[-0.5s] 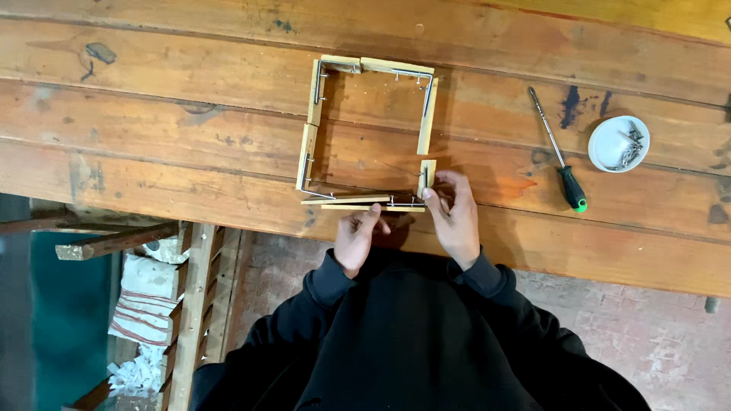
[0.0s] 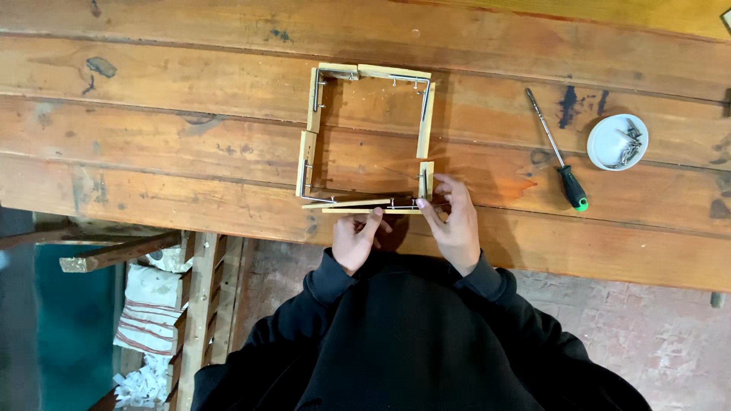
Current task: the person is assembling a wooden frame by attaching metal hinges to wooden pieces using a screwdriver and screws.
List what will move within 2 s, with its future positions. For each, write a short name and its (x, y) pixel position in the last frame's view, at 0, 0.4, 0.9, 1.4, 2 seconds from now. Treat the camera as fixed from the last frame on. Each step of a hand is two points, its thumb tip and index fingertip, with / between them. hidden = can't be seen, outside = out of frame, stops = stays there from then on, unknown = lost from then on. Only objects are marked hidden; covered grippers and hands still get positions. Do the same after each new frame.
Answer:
left hand: (379, 210)/(388, 231) (394, 221)/(398, 244) (493, 241)/(498, 230) (566, 226)/(560, 159) (557, 223)/(549, 156)
right hand: (419, 199)/(436, 177) (437, 204)/(448, 183) (504, 224)/(508, 209) (542, 218)/(594, 163) (554, 208)/(590, 155)

